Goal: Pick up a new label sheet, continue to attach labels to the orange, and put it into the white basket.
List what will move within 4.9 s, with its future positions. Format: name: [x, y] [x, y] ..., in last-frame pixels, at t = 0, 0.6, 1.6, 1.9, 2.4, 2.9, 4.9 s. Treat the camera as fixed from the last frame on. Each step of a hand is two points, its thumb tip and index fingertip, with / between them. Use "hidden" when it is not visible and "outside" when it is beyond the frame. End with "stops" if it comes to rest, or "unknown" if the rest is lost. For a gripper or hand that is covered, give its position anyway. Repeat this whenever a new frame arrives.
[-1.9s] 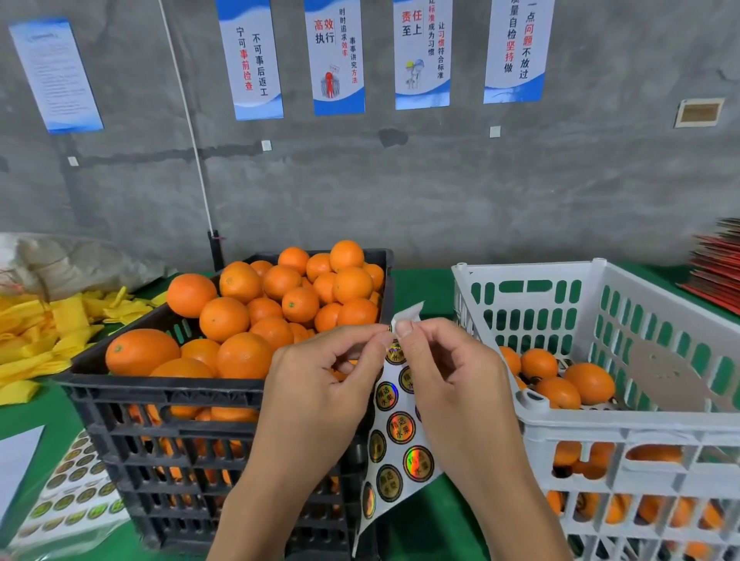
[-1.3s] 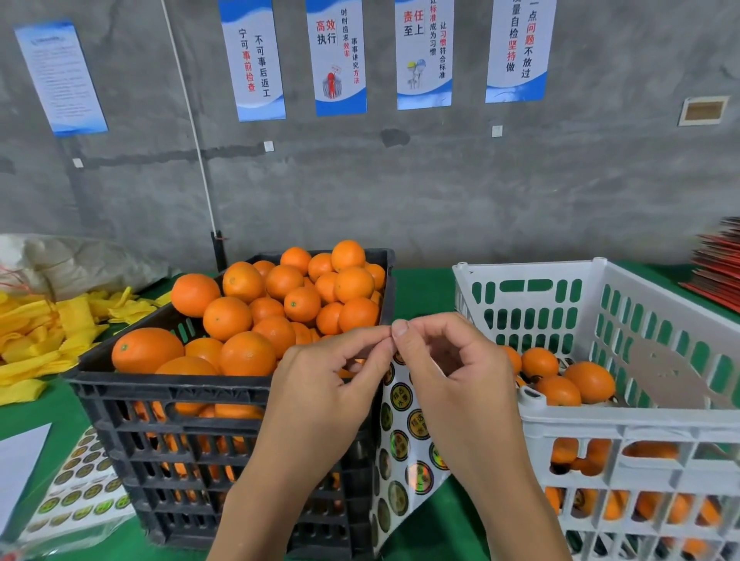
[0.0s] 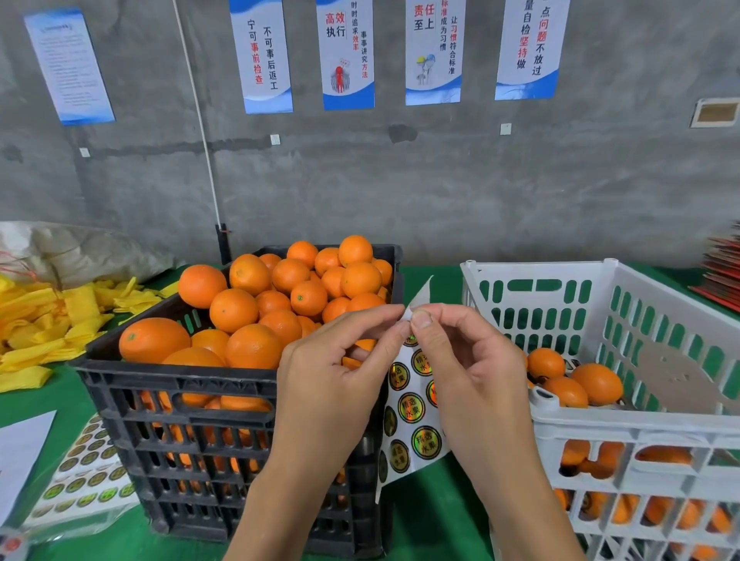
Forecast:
sheet of round shiny labels: [409, 405] [414, 402] [415, 396] [416, 398] [416, 396] [433, 378] [453, 310]
orange: [361, 279] [361, 279] [361, 279] [361, 279] [374, 275] [399, 248] hidden
left hand: [399, 327]/[399, 305] [341, 272]/[351, 289] [368, 323]/[380, 287] [369, 331]/[377, 284] [379, 330]/[369, 284] [407, 273]/[379, 235] [461, 324]/[448, 260]
right hand: [421, 319]/[411, 317] [428, 314]/[419, 320] [428, 317]/[420, 322] [428, 317]/[421, 324] [427, 318]/[421, 323] [467, 304]/[458, 307] unknown

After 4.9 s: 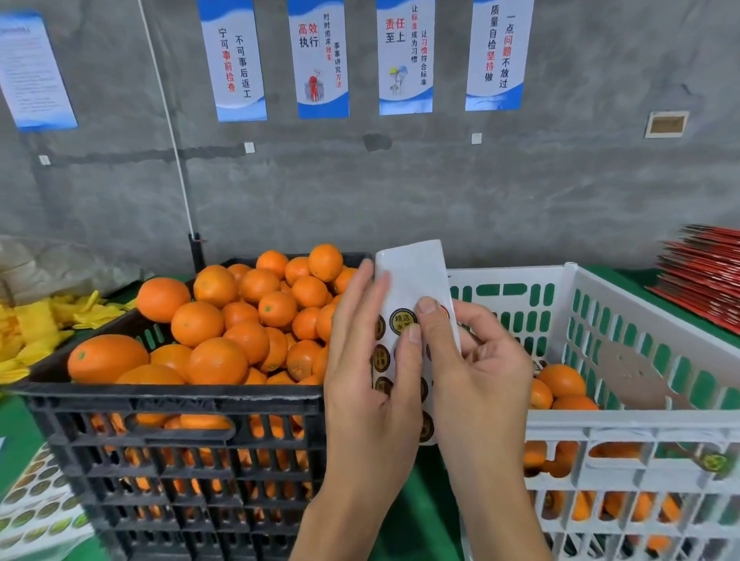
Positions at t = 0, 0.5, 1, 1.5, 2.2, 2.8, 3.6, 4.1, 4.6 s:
sheet of round shiny labels: [409, 318] [403, 327] [397, 369] [387, 382] [390, 380] [374, 391] [428, 367] [392, 377] [362, 373]
orange: [330, 322] [330, 322] [330, 322] [330, 322] [330, 322] [345, 321] hidden hidden hidden
left hand: [417, 332]/[403, 270] [418, 337]/[388, 285] [387, 329]/[391, 295] [366, 329]/[375, 365] [316, 244]/[312, 256] [344, 337]/[339, 316] [472, 284]/[482, 300] [392, 343]/[392, 302] [332, 335]/[344, 325]

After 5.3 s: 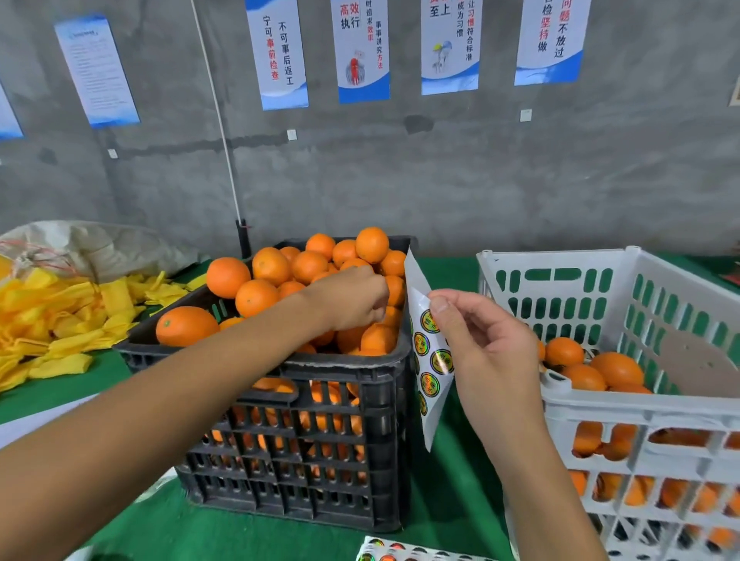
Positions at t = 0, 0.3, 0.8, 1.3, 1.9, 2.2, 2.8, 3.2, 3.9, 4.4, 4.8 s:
sheet of round shiny labels: [428, 347] [431, 356] [435, 354] [432, 352] [488, 387] [508, 388] [396, 384] [389, 387] [392, 393] [430, 370] [442, 363]
large orange: [378, 340] [378, 340] [378, 340] [377, 321] [487, 348] [548, 363] [685, 396] stops
round label sticker: hidden hidden hidden hidden hidden hidden hidden hidden [371, 304] [359, 286] hidden
left hand: [382, 310]/[373, 312] [378, 320]/[364, 323] [378, 343]/[371, 331] [386, 333]/[381, 307] [533, 301]/[539, 312] [524, 251]/[528, 262] [402, 318]/[405, 281] [366, 305]/[380, 292] [364, 307]/[381, 302] [353, 274]/[352, 292] [364, 338]/[366, 348]
right hand: [439, 302]/[430, 297] [444, 301]/[435, 298] [447, 300]/[438, 298] [444, 301]/[435, 297] [566, 280]/[558, 274] [565, 280]/[564, 278] [412, 297]/[402, 301] [399, 300]/[375, 315] [401, 302]/[375, 314] [449, 288]/[428, 313] [466, 288]/[445, 314]

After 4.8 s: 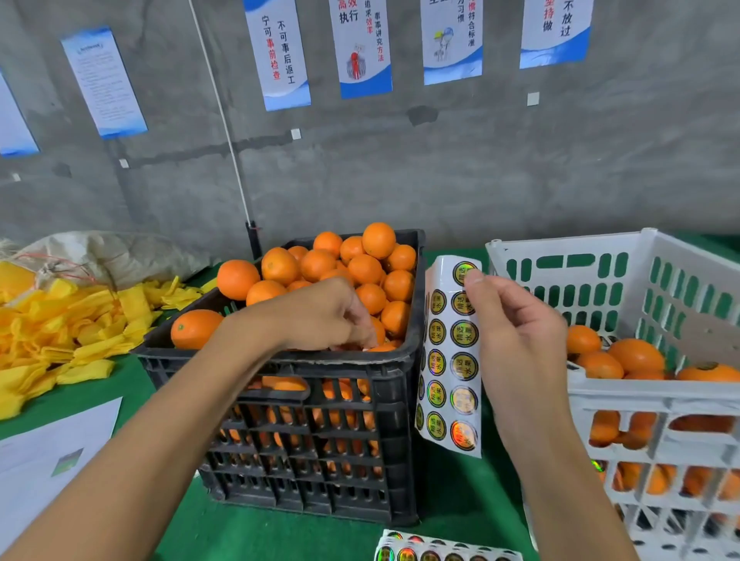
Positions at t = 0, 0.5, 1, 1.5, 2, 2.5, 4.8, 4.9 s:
sheet of round shiny labels: [451, 356] [449, 357] [459, 361] [464, 380] [438, 381] [365, 425] [530, 331] [540, 319]
left hand: [373, 335]/[376, 345] [386, 368]/[380, 363] [513, 223]/[487, 173] [545, 220]/[535, 232] [412, 292]/[417, 262] [323, 323]/[340, 318] [519, 253]/[520, 273] [505, 231]/[519, 243]
right hand: [473, 280]/[453, 307] [466, 282]/[446, 307] [476, 283]/[457, 312] [482, 288]/[460, 307] [432, 288]/[406, 286] [338, 332]/[308, 336] [570, 251]/[542, 278] [578, 250]/[552, 282]

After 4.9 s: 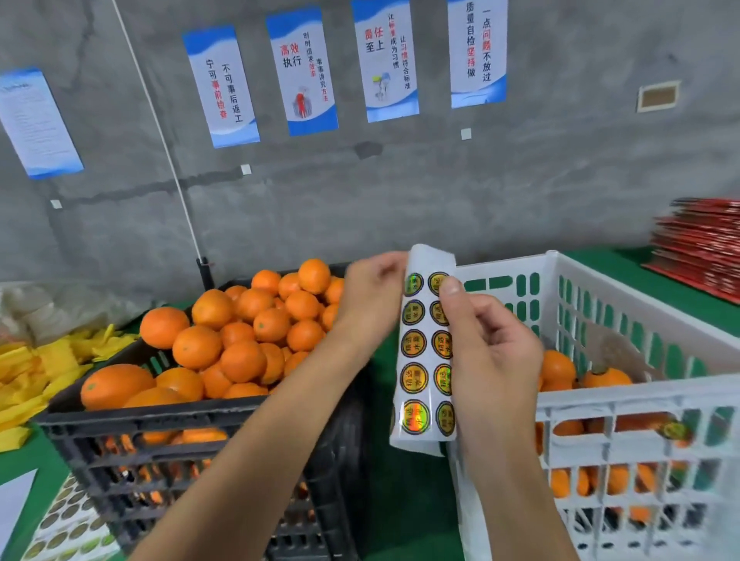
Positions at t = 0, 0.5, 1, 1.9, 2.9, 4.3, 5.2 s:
sheet of round shiny labels: [424, 349] [360, 383] [329, 426] [316, 422] [393, 369] [313, 398] [232, 413]
orange: [243, 361] [243, 361] [241, 362] [239, 363] [474, 296] hidden hidden
left hand: [408, 267]/[421, 277] [362, 325]/[367, 290] [299, 329]/[311, 331] [241, 348]/[242, 347] [434, 303]/[443, 311] [323, 314]/[338, 315] [166, 376]/[150, 395]
right hand: [448, 287]/[433, 315] [386, 305]/[363, 314] [325, 341]/[310, 353] [315, 346]/[301, 360] [445, 292]/[422, 307] [359, 317]/[358, 356] [293, 344]/[292, 391]

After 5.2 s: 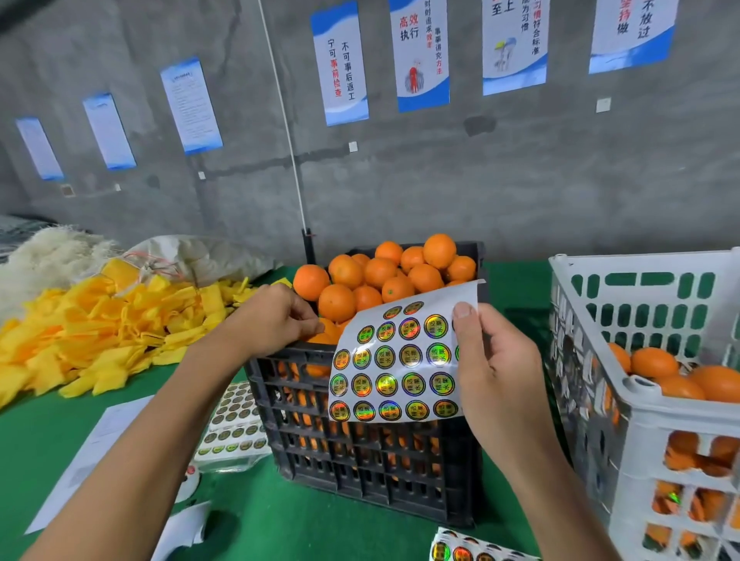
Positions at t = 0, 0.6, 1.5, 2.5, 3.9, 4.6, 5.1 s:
sheet of round shiny labels: [402, 361] [405, 359] [667, 315] [519, 333] [494, 288] [479, 280] [493, 282]
left hand: [323, 322]/[310, 336] [338, 356]/[317, 332] [647, 290]/[657, 292] [497, 306]/[503, 277] [437, 241]/[442, 250] [395, 274]/[390, 281] [403, 295]/[397, 273]
right hand: [463, 308]/[455, 352] [468, 311]/[458, 350] [697, 278]/[703, 268] [518, 296]/[499, 282] [503, 246]/[487, 266] [489, 242]/[475, 259] [515, 247]/[495, 257]

